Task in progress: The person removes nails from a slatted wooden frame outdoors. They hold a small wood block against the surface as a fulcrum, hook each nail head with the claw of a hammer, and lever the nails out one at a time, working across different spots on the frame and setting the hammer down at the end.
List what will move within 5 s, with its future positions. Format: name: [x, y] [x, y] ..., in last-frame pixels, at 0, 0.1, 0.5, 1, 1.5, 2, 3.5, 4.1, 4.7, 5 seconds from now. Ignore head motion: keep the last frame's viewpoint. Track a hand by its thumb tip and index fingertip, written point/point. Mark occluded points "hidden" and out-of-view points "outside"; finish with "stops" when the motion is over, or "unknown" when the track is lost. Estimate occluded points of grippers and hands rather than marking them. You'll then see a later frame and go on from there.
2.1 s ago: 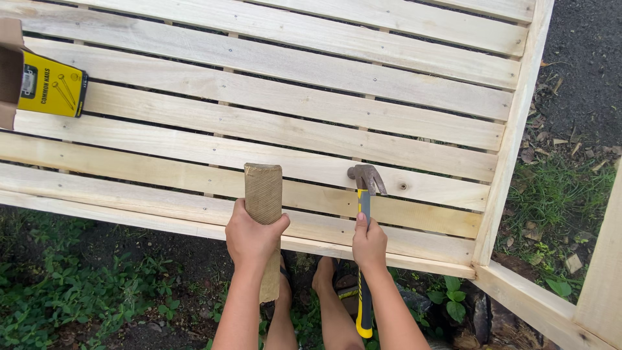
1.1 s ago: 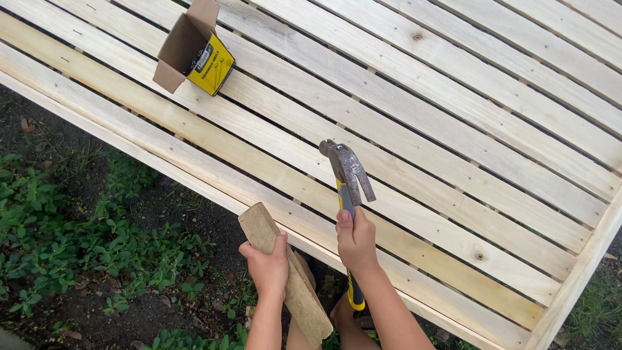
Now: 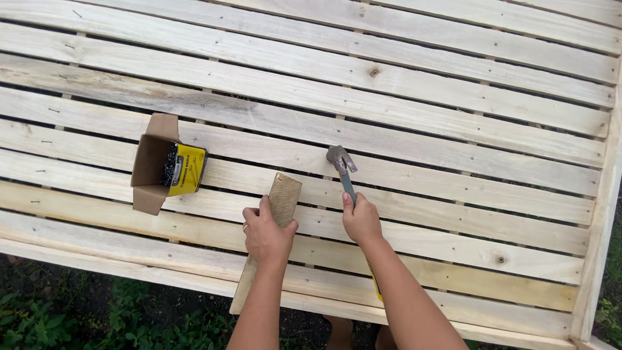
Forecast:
claw hammer with yellow and grey handle: [352, 199] [349, 199] [451, 260] [478, 224] [510, 214] [534, 245] outside [541, 177] [536, 67] [513, 113]
wood block: [266, 241] [261, 237] [319, 226] [339, 217] [370, 202] [400, 202] [428, 191] [419, 198] [404, 178] [402, 189]
left hand: [293, 225]/[264, 198] [290, 222]/[263, 191] [345, 232]/[346, 193] [364, 223]/[366, 184] [392, 204]/[391, 166] [422, 203]/[422, 166] [451, 193]/[462, 161] [444, 197]/[438, 161] [430, 170]/[403, 139] [428, 175]/[398, 149]
right hand: [341, 185]/[347, 204] [340, 184]/[345, 202] [457, 245]/[439, 258] [479, 212]/[462, 226] [512, 197]/[490, 215] [543, 224]/[521, 238] outside/[619, 134] [525, 154]/[525, 164] [542, 28]/[523, 61] [518, 75]/[503, 104]

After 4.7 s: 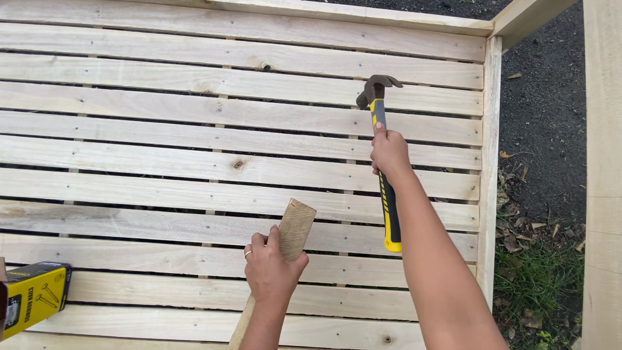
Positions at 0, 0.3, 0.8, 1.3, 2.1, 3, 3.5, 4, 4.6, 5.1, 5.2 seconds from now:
claw hammer with yellow and grey handle: [382, 151] [369, 196] [360, 235] outside outside outside outside hidden outside outside outside
wood block: [275, 270] [276, 281] [263, 299] outside outside outside outside hidden outside outside outside
left hand: [303, 256]/[276, 227] [302, 262]/[274, 236] [292, 277]/[261, 249] outside/[199, 340] outside outside outside unknown
right hand: [377, 115]/[371, 144] [365, 160]/[361, 185] [351, 187]/[346, 214] outside outside outside outside unknown

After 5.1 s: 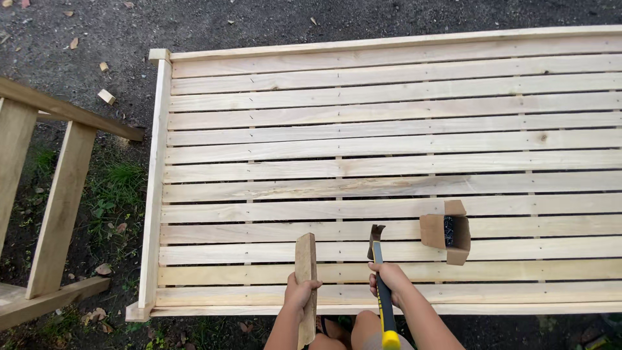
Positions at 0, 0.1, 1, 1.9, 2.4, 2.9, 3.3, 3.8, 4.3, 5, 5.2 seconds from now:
claw hammer with yellow and grey handle: [381, 275] [387, 268] [363, 271] outside outside outside outside outside outside [355, 319] [355, 295]
wood block: [306, 287] [311, 279] [313, 273] [311, 298] [308, 312] [303, 291] [320, 305] [317, 302] [328, 296] stops
left hand: [326, 274]/[305, 263] [329, 275]/[305, 257] [324, 273]/[320, 257] [322, 299]/[321, 283] [315, 312]/[319, 297] [315, 293]/[309, 278] [315, 302]/[325, 289] stops
right hand: [360, 255]/[363, 267] [368, 245]/[370, 259] [348, 254]/[352, 259] [366, 330]/[372, 336] [368, 341]/[375, 349] [358, 346]/outside outside outside outside [345, 307]/[347, 314] [349, 287]/[347, 299]

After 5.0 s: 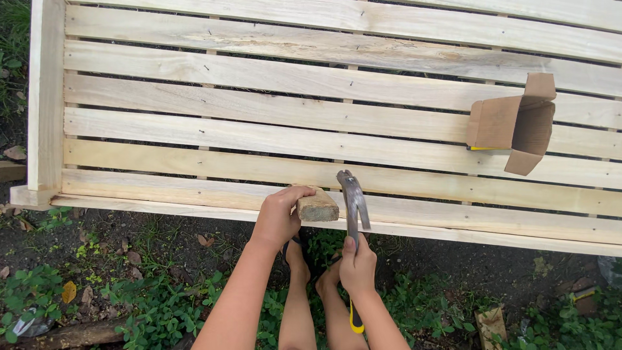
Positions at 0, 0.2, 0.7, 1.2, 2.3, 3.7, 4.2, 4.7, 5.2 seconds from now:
claw hammer with yellow and grey handle: [353, 235] [360, 202] [366, 219] [356, 224] [380, 263] [343, 259] [252, 241] [282, 239] [292, 222]
wood block: [316, 203] [317, 203] [316, 202] [313, 200] [201, 158] [301, 153] [284, 155] [292, 153] [296, 150]
left hand: [299, 208]/[313, 189] [299, 206]/[314, 188] [298, 203]/[311, 187] [296, 207]/[310, 186] [213, 171]/[195, 149] [292, 155]/[304, 136] [279, 161]/[289, 141] [279, 160]/[290, 141] [280, 148]/[291, 139]
right hand: [343, 216]/[342, 229] [354, 187]/[346, 207] [361, 208]/[351, 225] [345, 205]/[348, 225] [377, 239]/[370, 261] [336, 263]/[326, 263] [259, 261]/[266, 267] [281, 253]/[284, 255] [288, 228]/[292, 247]

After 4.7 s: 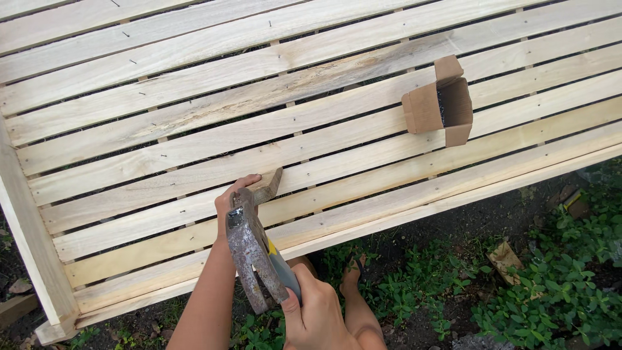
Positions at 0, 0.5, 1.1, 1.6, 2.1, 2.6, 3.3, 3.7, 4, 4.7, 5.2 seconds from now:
claw hammer with yellow and grey handle: [280, 272] [284, 253] [294, 254] [351, 231] [320, 183] [333, 189] [329, 210] [344, 220] [332, 214] [357, 214] [447, 214]
wood block: [264, 188] [267, 184] [263, 184] [268, 181] [272, 180] [275, 181] [279, 180] [281, 180] [280, 181] [289, 133] [380, 106]
left hand: [256, 198]/[258, 179] [252, 189]/[259, 177] [264, 193]/[259, 175] [262, 188]/[265, 169] [262, 188]/[266, 168] [263, 193]/[267, 169] [268, 185]/[270, 168] [267, 188]/[269, 169] [272, 189]/[271, 168] [300, 147]/[294, 115] [387, 110]/[385, 87]
right hand: [283, 285]/[287, 284] [282, 261]/[292, 272] [293, 263]/[292, 271] [349, 233]/[339, 249] [316, 179]/[311, 198] [330, 188]/[323, 205] [320, 197]/[323, 218] [338, 218]/[333, 231] [322, 200]/[328, 221] [357, 199]/[350, 221] [429, 201]/[428, 214]

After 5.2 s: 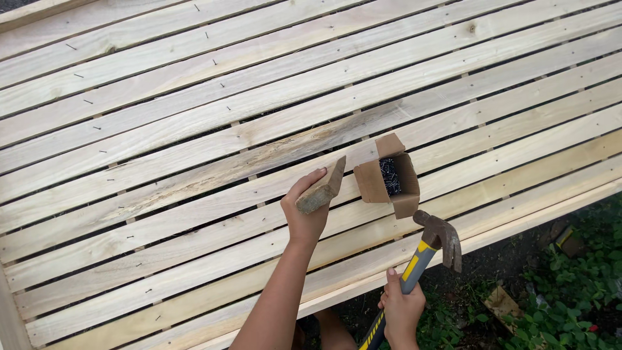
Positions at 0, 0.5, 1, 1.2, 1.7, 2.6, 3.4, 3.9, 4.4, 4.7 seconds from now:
claw hammer with yellow and grey handle: [408, 280] [418, 212] [445, 298] [424, 315] [293, 288] [291, 317] [254, 340] [262, 337] outside [279, 346]
wood block: [323, 186] [345, 186] [380, 245] [292, 246] [201, 255] [224, 263] [233, 264] [231, 266] [232, 262] [234, 259]
yellow cardboard box of nails: [388, 178] [392, 181] [425, 242] stops
left hand: [330, 188]/[324, 168] [361, 187]/[351, 175] [386, 255]/[384, 237] [303, 250]/[294, 233] [214, 256]/[204, 241] [227, 265]/[226, 250] [241, 266]/[234, 248] stops
right hand: [390, 266]/[391, 279] [406, 192]/[409, 199] [445, 273]/[435, 291] [410, 290]/[407, 305] [286, 279]/[282, 298] [290, 327]/[282, 343] outside outside/[263, 344] outside/[267, 347] [281, 342]/[287, 331]

